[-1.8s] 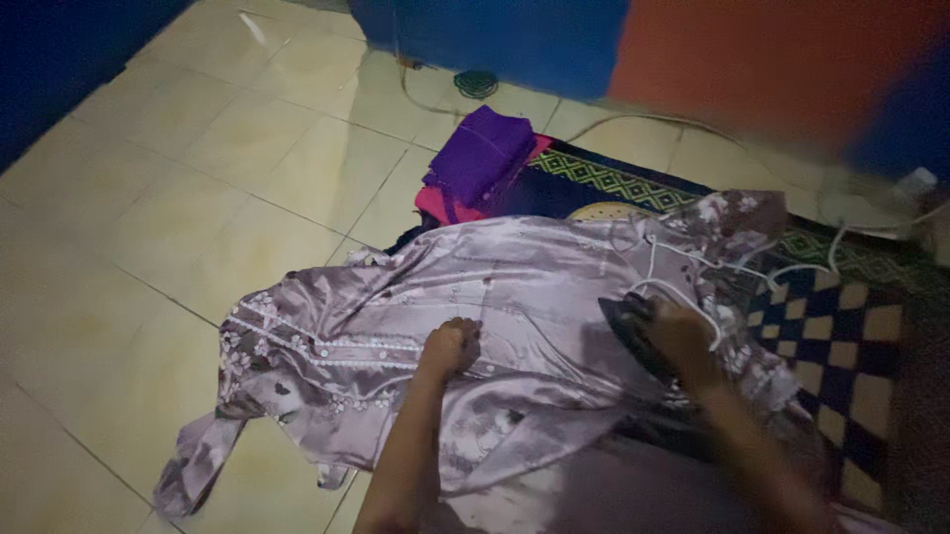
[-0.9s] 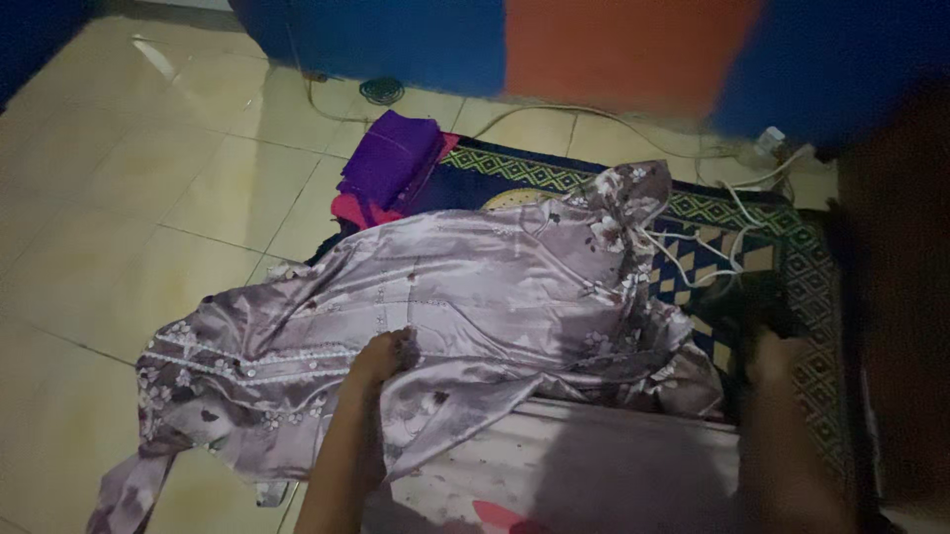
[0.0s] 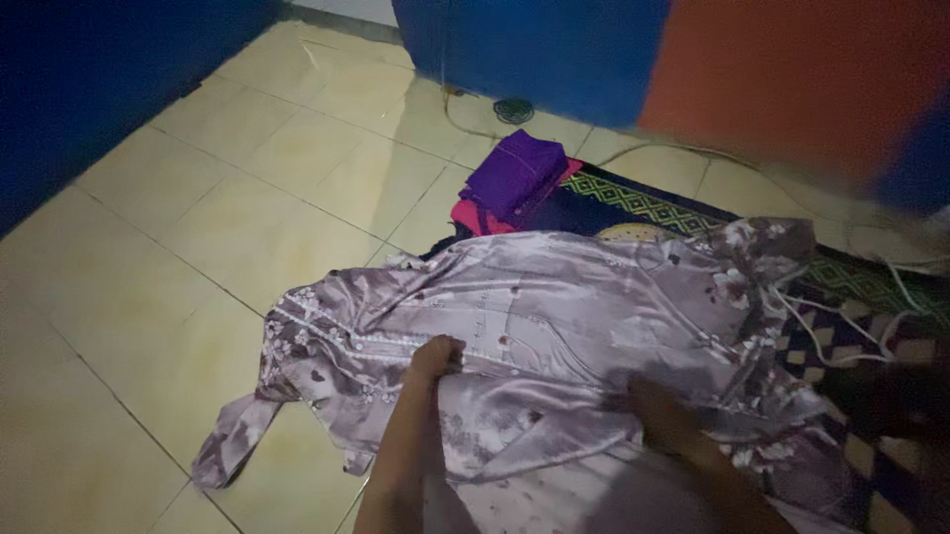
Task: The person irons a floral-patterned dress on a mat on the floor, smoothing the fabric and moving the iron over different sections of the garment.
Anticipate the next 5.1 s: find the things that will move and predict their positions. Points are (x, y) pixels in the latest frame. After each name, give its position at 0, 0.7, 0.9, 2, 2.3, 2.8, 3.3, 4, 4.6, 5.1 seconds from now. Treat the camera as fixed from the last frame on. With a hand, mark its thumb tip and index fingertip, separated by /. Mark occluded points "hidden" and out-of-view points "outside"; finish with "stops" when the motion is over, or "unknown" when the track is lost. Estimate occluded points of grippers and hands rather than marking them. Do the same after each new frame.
lilac floral satin dress: (520, 344) (528, 364) (530, 353) (520, 303) (526, 314) (525, 309) (533, 382) (509, 381) (515, 365) (513, 346)
dark electric clothes iron: (888, 398) (888, 398) (888, 398) (888, 398) (888, 398) (888, 398) (888, 398) (862, 388) (659, 307) (599, 278)
left hand: (463, 367)/(465, 353) (471, 378)/(482, 367) (468, 344)/(476, 331) (464, 259)/(451, 237) (477, 348)/(468, 338) (462, 333)/(462, 325) (464, 415)/(471, 395) (486, 340)/(487, 329) (459, 298)/(454, 295) (458, 300)/(453, 289)
right hand: (631, 405)/(621, 394) (734, 459)/(725, 450) (663, 389)/(659, 383) (671, 231)/(670, 214) (610, 337)/(603, 314) (632, 335)/(618, 332) (663, 450)/(638, 432) (885, 415)/(899, 420) (644, 280)/(663, 263) (569, 256)/(586, 239)

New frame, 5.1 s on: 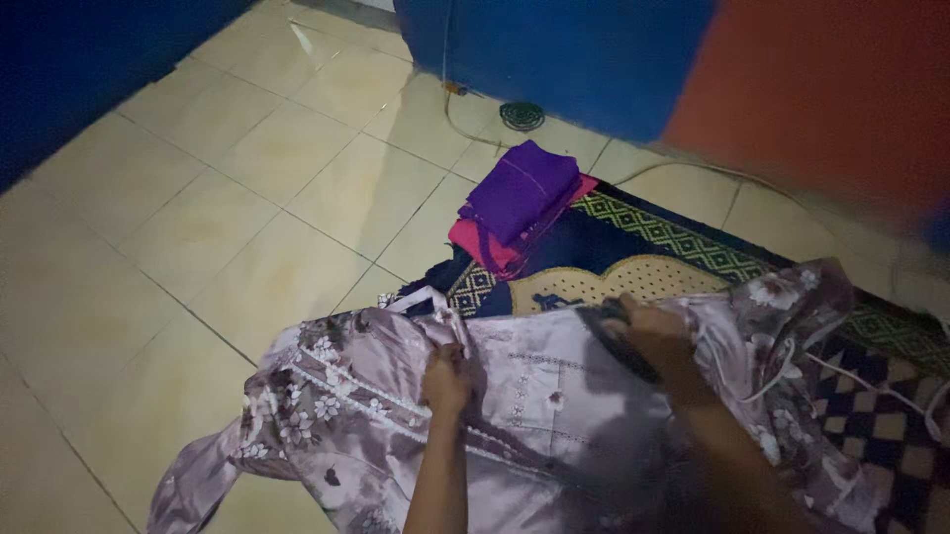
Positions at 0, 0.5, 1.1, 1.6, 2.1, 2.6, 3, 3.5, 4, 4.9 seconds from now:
dark electric clothes iron: (626, 338) (601, 404) (591, 386) (577, 325) (591, 450) (535, 377) (553, 419) (552, 347) (560, 401) (609, 339)
left hand: (464, 361)/(458, 346) (462, 359)/(460, 347) (445, 350)/(439, 344) (442, 355)/(439, 346) (447, 366)/(440, 362) (434, 366)/(426, 362) (435, 368)/(427, 362) (436, 364)/(428, 361) (437, 358)/(426, 353) (440, 357)/(432, 354)
right hand: (602, 327)/(622, 306) (579, 402)/(592, 378) (571, 391)/(583, 370) (550, 315)/(570, 293) (564, 447)/(577, 417) (504, 372)/(519, 344) (526, 424)/(534, 389) (525, 347)/(540, 322) (536, 407)/(547, 384) (580, 334)/(591, 310)

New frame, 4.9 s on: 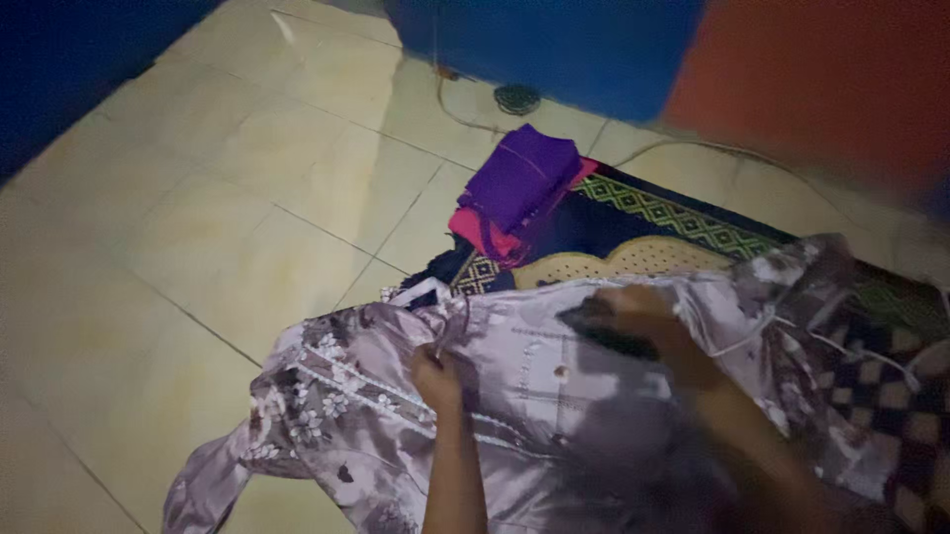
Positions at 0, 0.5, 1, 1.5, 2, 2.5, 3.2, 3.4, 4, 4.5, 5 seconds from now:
lilac floral satin dress: (522, 403) (522, 415) (528, 403) (524, 410) (522, 410) (522, 405) (522, 405) (522, 405) (522, 405) (527, 424) (536, 427)
dark electric clothes iron: (612, 326) (592, 372) (589, 348) (529, 350) (546, 371) (528, 327) (557, 407) (574, 345) (642, 238) stops
left hand: (442, 352)/(434, 350) (440, 353)/(431, 349) (425, 343)/(418, 337) (372, 384)/(363, 382) (411, 358)/(395, 349) (445, 355)/(438, 349) (449, 361)/(439, 348) (449, 357)/(441, 348) (454, 358)/(443, 346) (545, 410)/(537, 395) (549, 477)/(543, 456)
right hand: (584, 325)/(595, 299) (570, 371)/(588, 352) (564, 348)/(578, 331) (499, 351)/(517, 321) (514, 380)/(520, 348) (498, 322)/(505, 299) (535, 407)/(553, 381) (546, 352)/(563, 329) (592, 240)/(592, 214) (691, 397)/(733, 393) (728, 375)/(743, 376)

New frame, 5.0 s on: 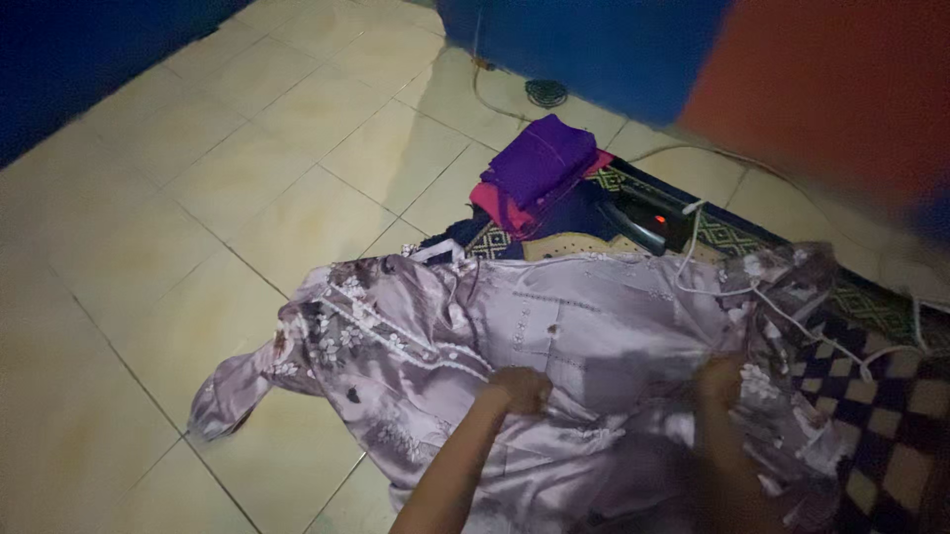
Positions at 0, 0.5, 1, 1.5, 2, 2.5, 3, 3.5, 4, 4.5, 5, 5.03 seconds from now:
lilac floral satin dress: (534, 378) (580, 400) (567, 383) (539, 377) (533, 371) (522, 360) (527, 355) (516, 339) (533, 346) (522, 340) (532, 343) (534, 344)
left hand: (541, 415)/(538, 399) (617, 423)/(620, 409) (494, 304)/(493, 288) (410, 275)/(392, 260) (397, 274)/(398, 267) (376, 247)/(379, 239) (398, 301)/(389, 276) (337, 258)/(342, 257) (358, 315)/(357, 300) (311, 303)/(304, 286) (320, 321)/(296, 309) (325, 324)/(296, 311)
right hand: (713, 342)/(727, 346) (735, 346)/(755, 352) (572, 308)/(574, 289) (461, 346)/(454, 343) (453, 295)/(452, 274) (446, 238)/(446, 238) (477, 209)/(472, 180) (484, 175)/(483, 163) (500, 184)/(498, 164) (548, 183)/(544, 171) (493, 184)/(477, 172) (498, 200)/(484, 188)

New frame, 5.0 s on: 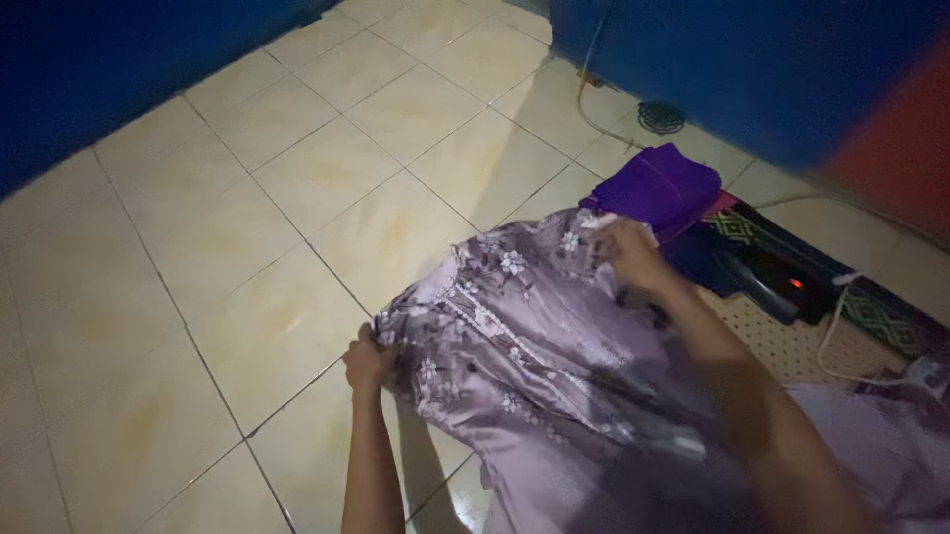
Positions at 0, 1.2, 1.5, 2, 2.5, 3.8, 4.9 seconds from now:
lilac floral satin dress: (623, 415) (624, 394) (627, 392) (628, 400) (660, 416) (663, 429) (656, 433)
dark electric clothes iron: (778, 288) (778, 288) (778, 288) (778, 288) (778, 288) (778, 288) (805, 267)
left hand: (395, 346)/(367, 326) (537, 324)/(528, 306) (530, 326)/(523, 307) (524, 329)/(518, 313) (548, 335)/(545, 322) (606, 451)/(606, 419) (557, 368)/(544, 345)
right hand: (612, 248)/(598, 231) (638, 229)/(633, 229) (674, 176)/(699, 146) (610, 259)/(622, 244) (760, 370)/(764, 358) (685, 469)/(690, 409) (810, 277)/(839, 253)

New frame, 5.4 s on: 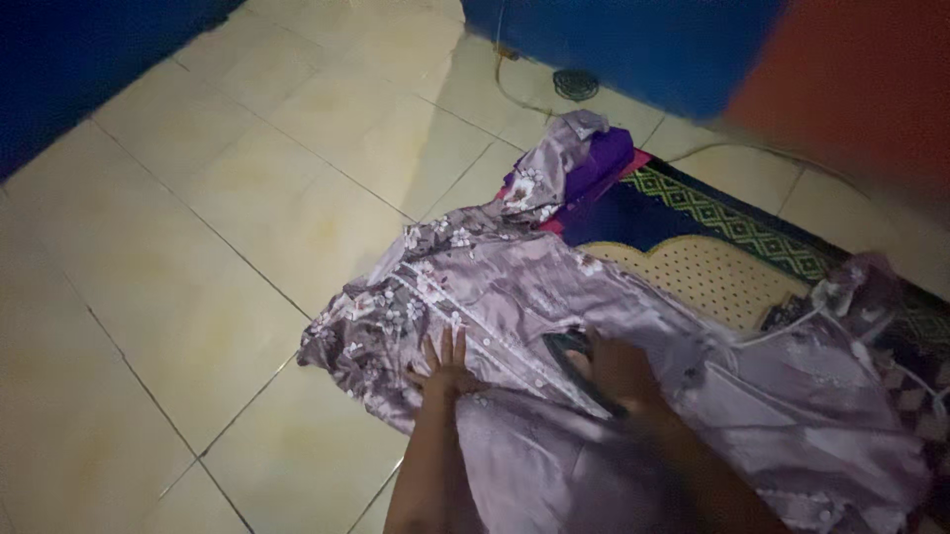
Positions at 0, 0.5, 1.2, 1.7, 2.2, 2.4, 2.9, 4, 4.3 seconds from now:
dark electric clothes iron: (589, 371) (590, 385) (560, 350) (567, 360) (592, 381) (630, 414) (540, 338) (541, 340) (540, 302)
left hand: (492, 388)/(460, 330) (495, 391)/(457, 327) (494, 393)/(455, 327) (496, 391)/(456, 326) (498, 393)/(457, 328) (499, 394)/(457, 327) (489, 379)/(458, 326) (442, 272)/(419, 251) (446, 325)/(419, 301)
right hand: (571, 355)/(590, 330) (563, 373)/(582, 351) (539, 341)/(554, 318) (541, 341)/(559, 334) (571, 363)/(579, 339) (615, 406)/(631, 385) (518, 326)/(535, 303) (521, 326)/(542, 306) (516, 288)/(535, 275)

